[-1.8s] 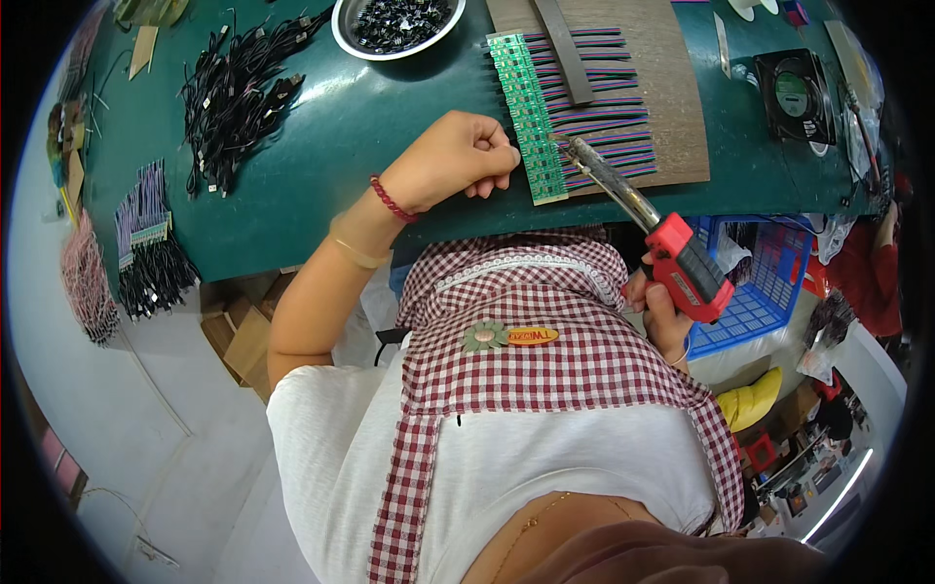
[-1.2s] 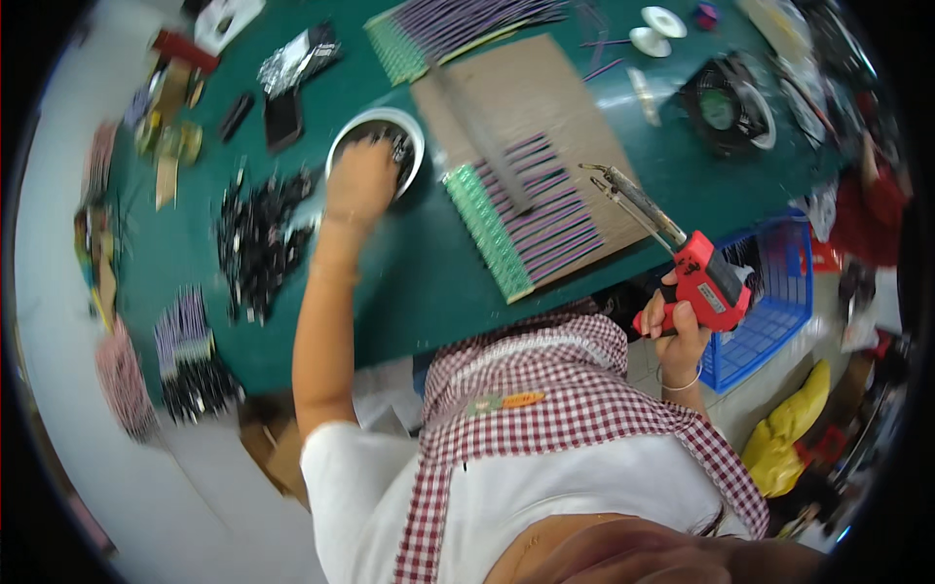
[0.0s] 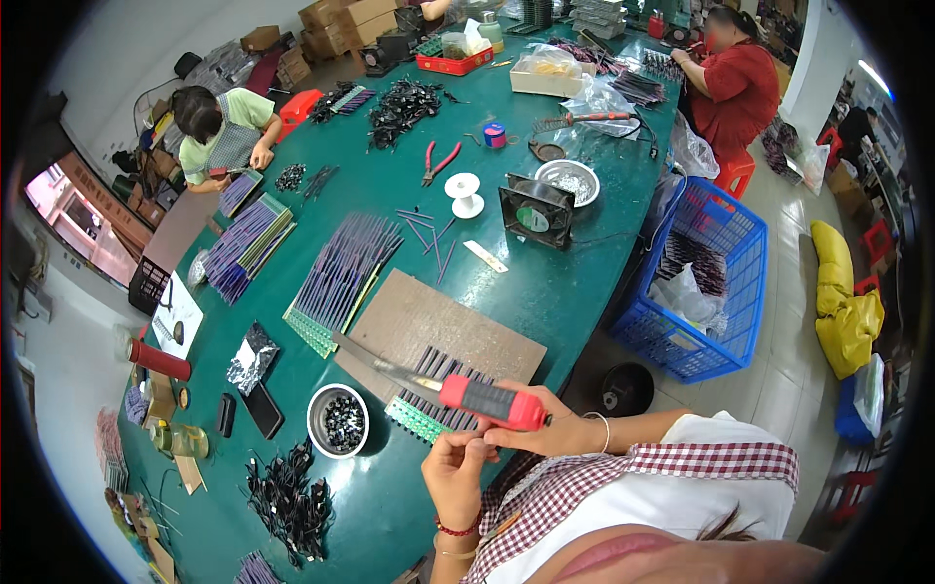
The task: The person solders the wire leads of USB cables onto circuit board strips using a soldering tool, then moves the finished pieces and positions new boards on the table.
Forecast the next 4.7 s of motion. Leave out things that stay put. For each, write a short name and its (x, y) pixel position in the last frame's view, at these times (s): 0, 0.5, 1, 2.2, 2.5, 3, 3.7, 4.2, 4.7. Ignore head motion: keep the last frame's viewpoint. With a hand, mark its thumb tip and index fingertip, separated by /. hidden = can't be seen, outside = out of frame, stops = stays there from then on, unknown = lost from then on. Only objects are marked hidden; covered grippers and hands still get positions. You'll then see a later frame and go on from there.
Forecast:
red soldering gun: (467, 396) (433, 434) (433, 455) (574, 397) (578, 401) (578, 405) (581, 404) (581, 402) (570, 380)
left hand: (479, 438)/(479, 438) (459, 464)/(459, 458) (468, 477)/(469, 477) (462, 456)/(463, 461) stops
right hand: (489, 439)/(479, 404) (474, 462)/(453, 434) (472, 480)/(450, 450) (590, 429)/(583, 419) (594, 433)/(587, 423) (592, 434)/(589, 430) (591, 438)/(580, 421) (597, 434)/(589, 426) (581, 408)/(566, 398)

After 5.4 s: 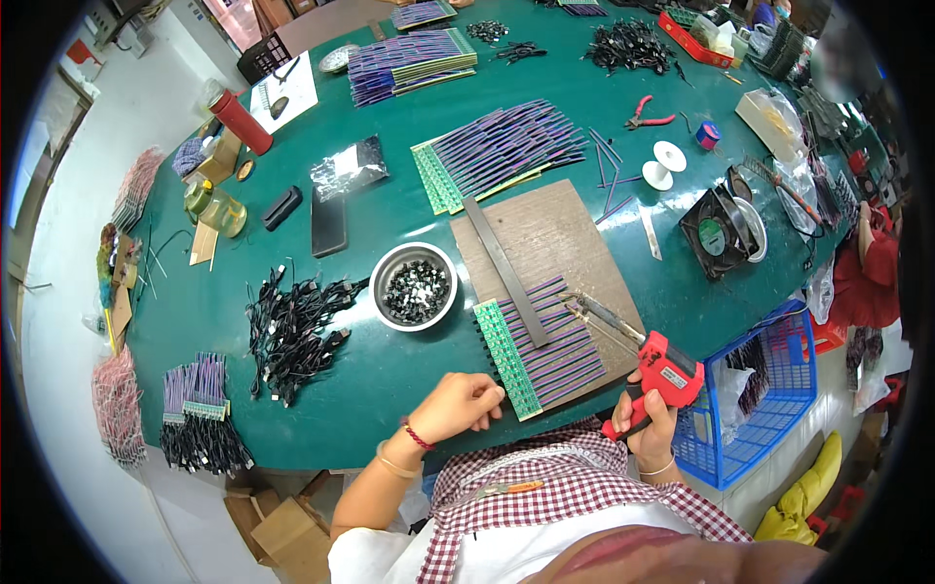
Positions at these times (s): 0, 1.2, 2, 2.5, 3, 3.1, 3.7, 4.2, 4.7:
red soldering gun: (657, 362) (652, 351) (602, 381) (578, 391) (634, 393) (640, 408) (631, 429) stops
left hand: (499, 391)/(498, 406) (459, 311)/(461, 307) (555, 426)/(554, 418) (543, 438)/(544, 432) (510, 403)/(508, 407) stops
right hand: (653, 392)/(635, 376) (628, 390)/(624, 365) (568, 430)/(575, 391) (560, 436)/(566, 412) (617, 433)/(615, 402) (627, 445)/(622, 415) (616, 465)/(617, 456) stops

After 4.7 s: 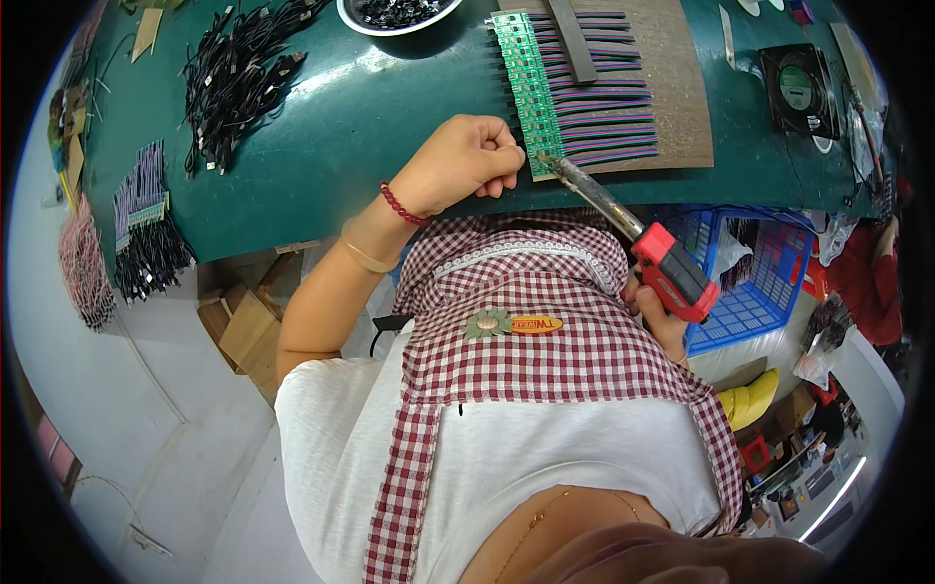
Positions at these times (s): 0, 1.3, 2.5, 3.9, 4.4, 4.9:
red soldering gun: (657, 254) (722, 239) (593, 179) (653, 254) (659, 256) (667, 260)
left hand: (524, 157)/(511, 167) outside (546, 230)/(546, 218) (523, 170)/(515, 180) stops
right hand: (633, 291)/(632, 277) (699, 265)/(689, 228) (568, 233)/(583, 192) (637, 300)/(631, 287) (642, 304)/(635, 288) (649, 306)/(640, 286)

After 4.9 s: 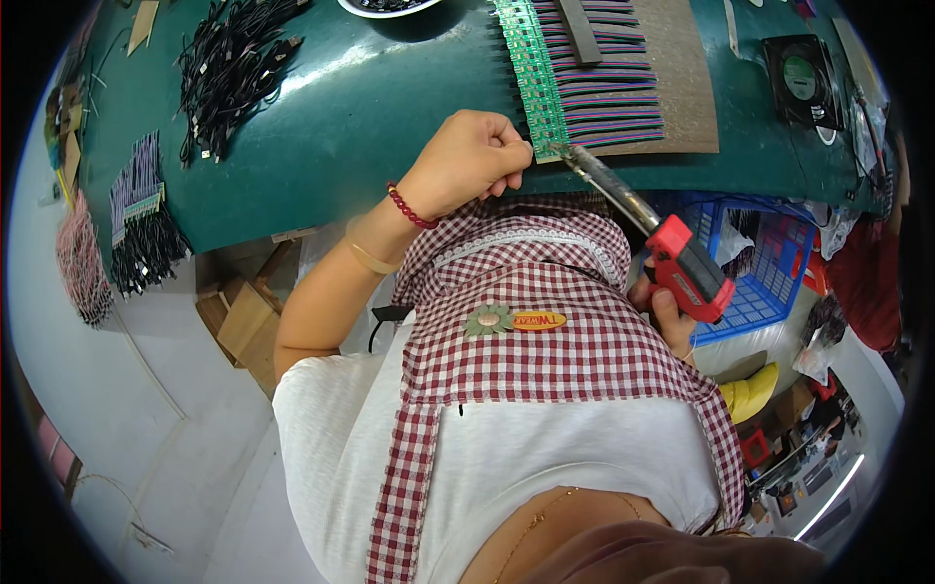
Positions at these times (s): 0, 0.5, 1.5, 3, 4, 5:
red soldering gun: (672, 248) (666, 249) (743, 192) (620, 24) (712, 70) (666, 109)
bundled black USB cable: hidden hidden hidden (499, 90) hidden (390, 6)
left hand: (530, 152)/(519, 163) (529, 153)/(517, 163) (248, 40)/(229, 26) (537, 105)/(531, 100) (506, 27)/(499, 19) (517, 8)/(503, 6)
right hand: (654, 294)/(645, 274) (649, 295)/(645, 271) (740, 235)/(713, 194) (580, 94)/(586, 78) (679, 118)/(679, 110) (641, 160)/(654, 144)

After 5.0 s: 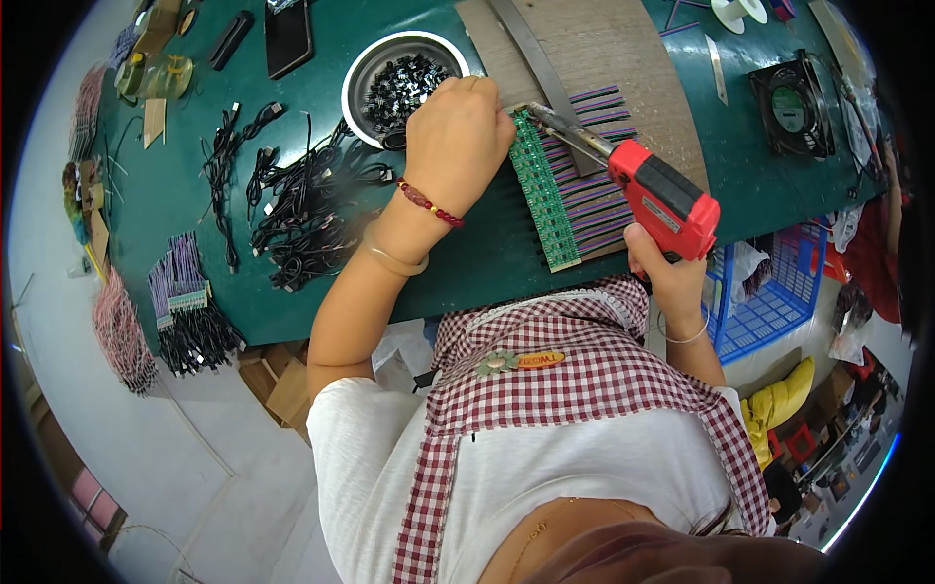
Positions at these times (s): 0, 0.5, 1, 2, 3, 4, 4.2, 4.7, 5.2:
red soldering gun: (643, 180) (647, 185) (651, 188) (653, 182) (684, 169) (616, 150) (617, 150) (607, 160) (598, 143)
bundled black USB cable: (394, 140) hidden hidden (389, 128) (442, 163) stops
bundled black USB cable: hidden hidden hidden hidden (331, 185) (500, 238) (501, 239) (533, 246) (505, 242)
right hand: (625, 232)/(636, 213) (633, 235)/(640, 212) (633, 235)/(643, 220) (628, 231)/(636, 220) (656, 211)/(653, 179) (570, 207)/(572, 194) (565, 218)/(566, 200) (557, 235)/(562, 209) (558, 221)/(565, 195)

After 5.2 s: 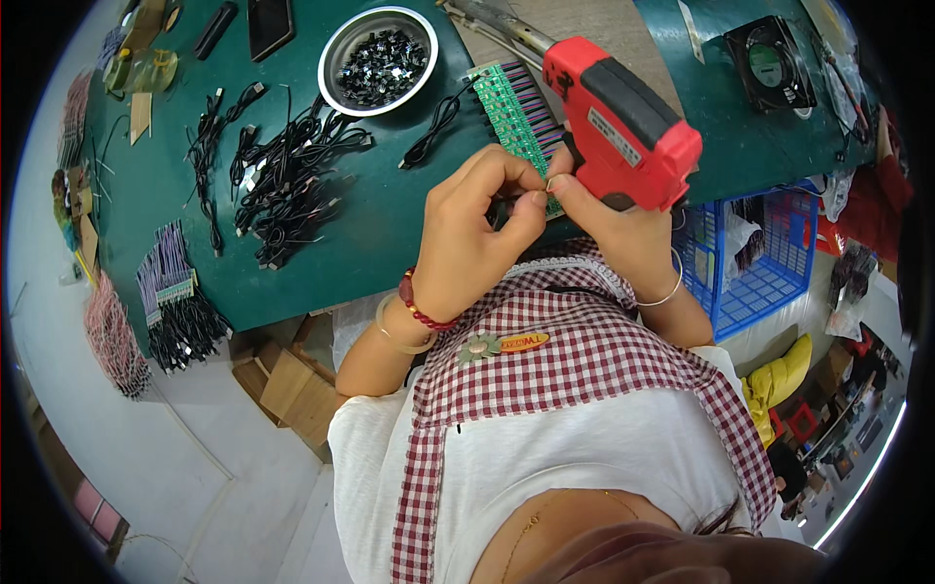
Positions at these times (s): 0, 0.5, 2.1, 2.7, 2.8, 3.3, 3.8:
red soldering gun: (596, 102) (592, 102) (639, 153) (633, 157) (640, 158) (648, 156) (658, 154)
bundled black USB cable: (501, 209) (507, 188) hidden hidden hidden hidden (377, 123)
left hand: (538, 196)/(529, 192) (523, 176)/(519, 167) (476, 81)/(469, 81) (480, 80)/(474, 76) unknown
right hand: (558, 184)/(563, 157) (559, 176)/(561, 153) (625, 199)/(629, 174) (618, 203)/(623, 197) (623, 201)/(626, 203) (628, 203)/(631, 186) (636, 196)/(638, 172)

